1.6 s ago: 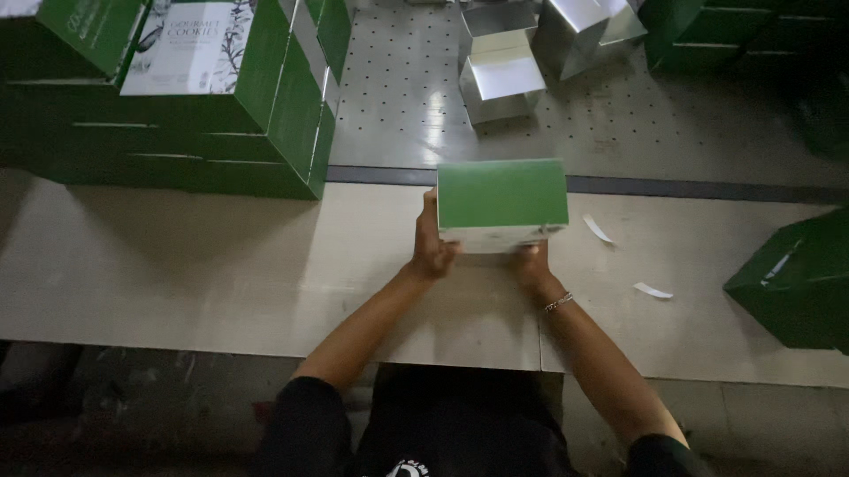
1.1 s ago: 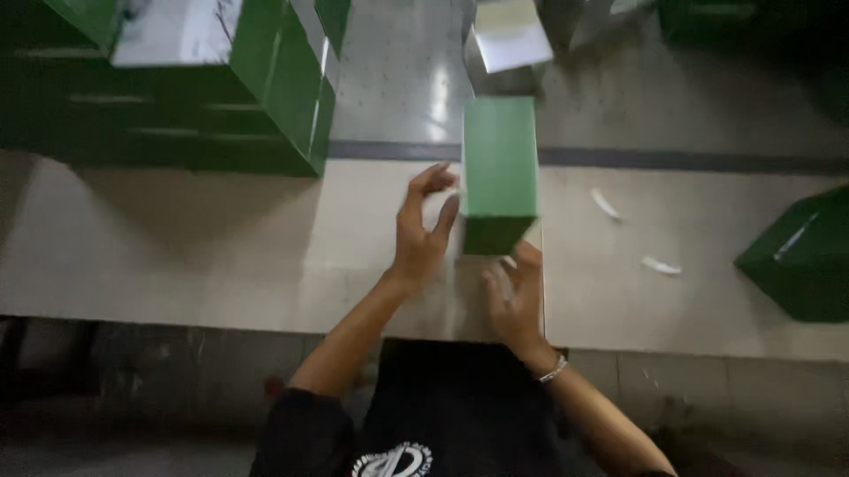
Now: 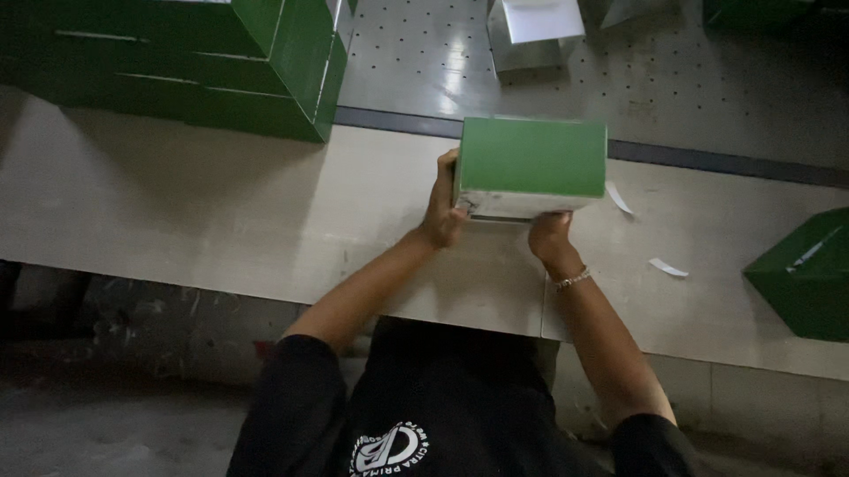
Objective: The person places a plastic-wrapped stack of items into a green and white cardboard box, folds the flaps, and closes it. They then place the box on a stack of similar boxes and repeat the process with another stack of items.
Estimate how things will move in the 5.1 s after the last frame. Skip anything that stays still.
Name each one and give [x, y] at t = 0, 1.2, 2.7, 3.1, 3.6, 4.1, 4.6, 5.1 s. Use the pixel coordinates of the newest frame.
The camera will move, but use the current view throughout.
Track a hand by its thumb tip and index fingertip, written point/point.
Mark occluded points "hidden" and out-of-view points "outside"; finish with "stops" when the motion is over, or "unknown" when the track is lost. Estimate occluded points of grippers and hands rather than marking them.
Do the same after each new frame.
green and white cookie box: [531, 167] [545, 157] [530, 176] [543, 176] [530, 160] [528, 174] [527, 174] [523, 167]
left hand: [456, 223]/[472, 159] [516, 173]/[529, 139] [494, 196]/[513, 131] [515, 236]/[524, 200] [464, 209]/[510, 157] [477, 170]/[508, 157] [581, 282]/[575, 236] [500, 202]/[513, 177]
right hand: [539, 222]/[545, 212] [584, 199]/[592, 113] [584, 192]/[578, 157] [589, 202]/[582, 169] [535, 209]/[530, 182] [562, 200]/[561, 155] [618, 153]/[592, 115] [560, 202]/[562, 181]

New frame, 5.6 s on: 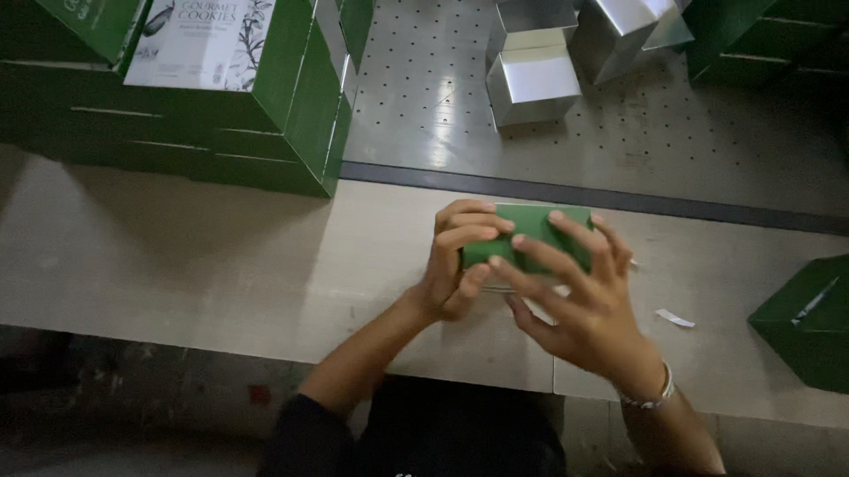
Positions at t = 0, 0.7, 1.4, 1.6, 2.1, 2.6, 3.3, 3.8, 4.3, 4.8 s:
green and white cookie box: [528, 242] [559, 234] [526, 254] [526, 250] [521, 250] [527, 247] [527, 253] [536, 258] [518, 249] [521, 256]
left hand: [485, 272]/[492, 245] [595, 247]/[598, 154] [428, 225]/[439, 164] [434, 240]/[454, 184] [499, 306]/[459, 232] [494, 304]/[480, 247] [448, 307]/[462, 217] [470, 275]/[504, 197] [480, 345]/[454, 239] [459, 307]/[464, 220]
right hand: [516, 295]/[498, 274] [559, 259]/[555, 246] [536, 220]/[524, 198] [513, 253]/[512, 222] [509, 315]/[517, 276] [529, 298]/[534, 255] [582, 335]/[561, 272] [613, 305]/[588, 189] [530, 283]/[541, 256] [645, 272]/[582, 177]

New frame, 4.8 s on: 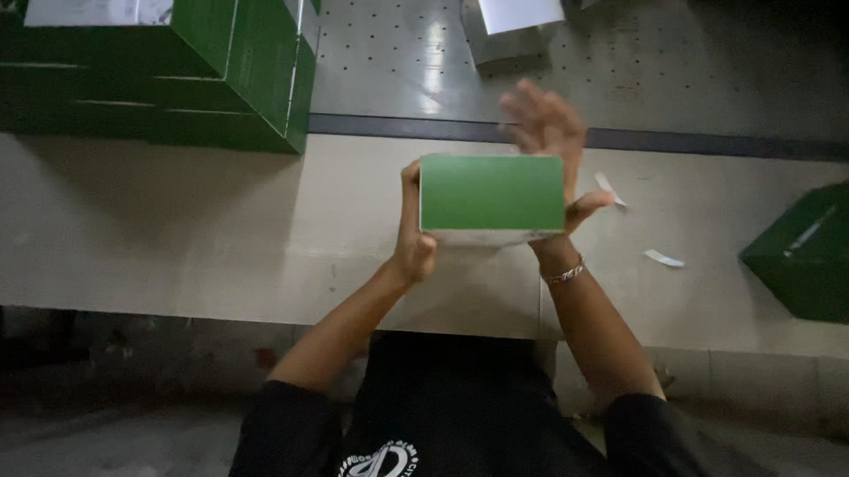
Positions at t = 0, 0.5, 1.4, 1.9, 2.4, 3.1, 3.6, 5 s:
green and white cookie box: [491, 199] [499, 194] outside [181, 34] outside outside outside outside
plastic-wrapped cardboard stack: hidden hidden [482, 213] [482, 213] [482, 213] [482, 213] [482, 213] [470, 198]
left hand: [429, 257]/[434, 166] [459, 252]/[444, 195] unknown
right hand: [620, 206]/[554, 106] [495, 259]/[491, 226] [532, 182]/[720, 97] [469, 241]/[554, 116] [581, 237]/[584, 177] [560, 234]/[556, 192] [563, 231]/[559, 192] [534, 253]/[553, 198]

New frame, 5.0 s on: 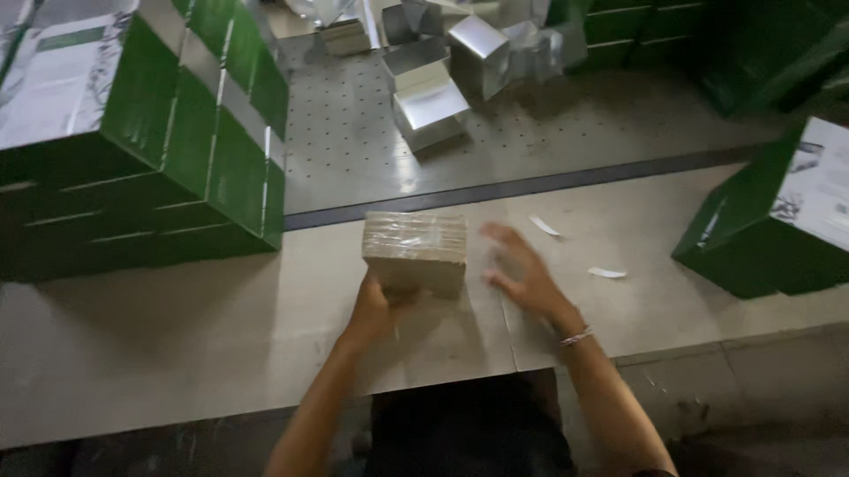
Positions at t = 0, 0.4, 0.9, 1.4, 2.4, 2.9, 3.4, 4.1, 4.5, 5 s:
plastic-wrapped cardboard stack: [414, 252] [409, 254] [362, 241] [359, 229] [359, 229] [359, 229] [359, 229] [359, 229] [359, 229] [391, 233]
silver foil card sleeve: [537, 56] [537, 56] [538, 55] [530, 159] [510, 235] [513, 226] [465, 241] [479, 256] [524, 236] [512, 214]
white paper strip: [545, 227] [666, 199] [679, 191] stops
white paper strip: [606, 273] [670, 274] stops
left hand: [435, 303]/[403, 276] [415, 300]/[384, 270] [396, 286]/[338, 265] [459, 343]/[434, 298] [514, 276]/[479, 205] [514, 269]/[488, 206] [440, 239]/[468, 259] [442, 225]/[461, 257] [464, 330]/[439, 316] [369, 267]/[366, 220]
right hand: [479, 287]/[484, 239] [581, 219]/[612, 199] [556, 90]/[552, 84] [565, 192]/[568, 184] [559, 258]/[572, 215] [531, 269]/[578, 226] [521, 276]/[534, 275] [520, 321]/[541, 271] [575, 275]/[598, 250] [587, 235]/[564, 198]

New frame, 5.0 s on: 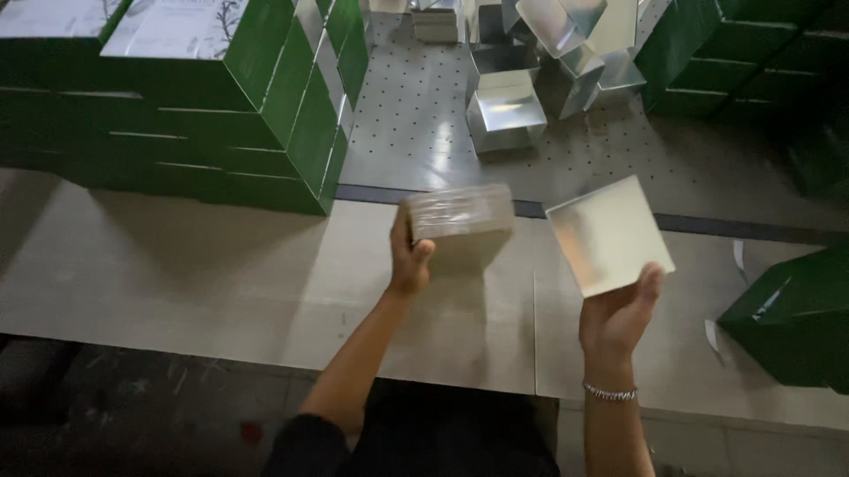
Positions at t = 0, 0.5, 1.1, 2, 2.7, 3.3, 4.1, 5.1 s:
plastic-wrapped cardboard stack: [458, 225] [498, 243] [506, 237] [487, 240] [449, 231] [470, 228] stops
silver foil card sleeve: [609, 236] [593, 168] [487, 276] [477, 285] [478, 272] [487, 269] stops
green and white cookie box: [815, 318] [815, 318] [815, 318] [815, 318] outside [657, 321] [644, 290] [658, 273]
left hand: [428, 252]/[431, 206] [441, 231]/[462, 172] [471, 287]/[463, 221] [463, 298]/[448, 250] [476, 295]/[438, 248] [621, 348]/[624, 273] [630, 325]/[643, 293] [644, 308]/[646, 268]
right hand: [664, 275]/[643, 233] [666, 192]/[623, 174] [522, 295]/[535, 230] [557, 298]/[592, 255] [830, 311]/outside [596, 382]/[640, 368] [590, 348]/[612, 337] [602, 327]/[622, 332]

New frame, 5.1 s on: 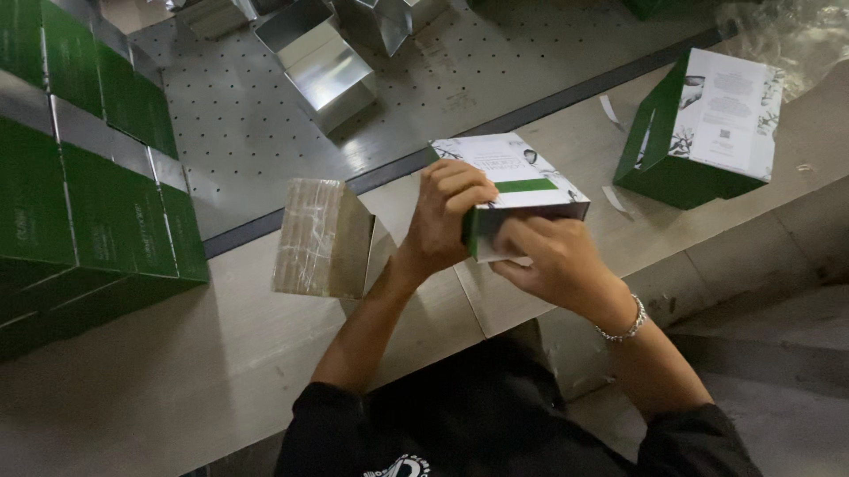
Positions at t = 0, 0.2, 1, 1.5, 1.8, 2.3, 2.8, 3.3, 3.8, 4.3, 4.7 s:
green and white cookie box: [515, 188] [512, 186] [508, 202] [501, 224] [507, 226] [506, 235] [528, 242] [540, 195] [534, 254] [500, 154] [482, 155]
left hand: [513, 233]/[494, 197] [515, 235]/[495, 200] [519, 236]/[500, 188] [526, 266]/[519, 184] [530, 275]/[518, 192] [526, 299]/[525, 195] [518, 293]/[513, 200] [515, 256]/[496, 243] [500, 244]/[507, 228] [451, 162]/[497, 152] [421, 155]/[482, 144]
right hand: [496, 262]/[513, 259] [493, 270]/[503, 251] [501, 263]/[507, 259] [510, 270]/[523, 262] [519, 265]/[533, 258] [520, 272]/[512, 275] [573, 251]/[576, 251] [694, 326]/[701, 325] [586, 287]/[588, 269] [497, 222]/[522, 224] [484, 242]/[499, 232]

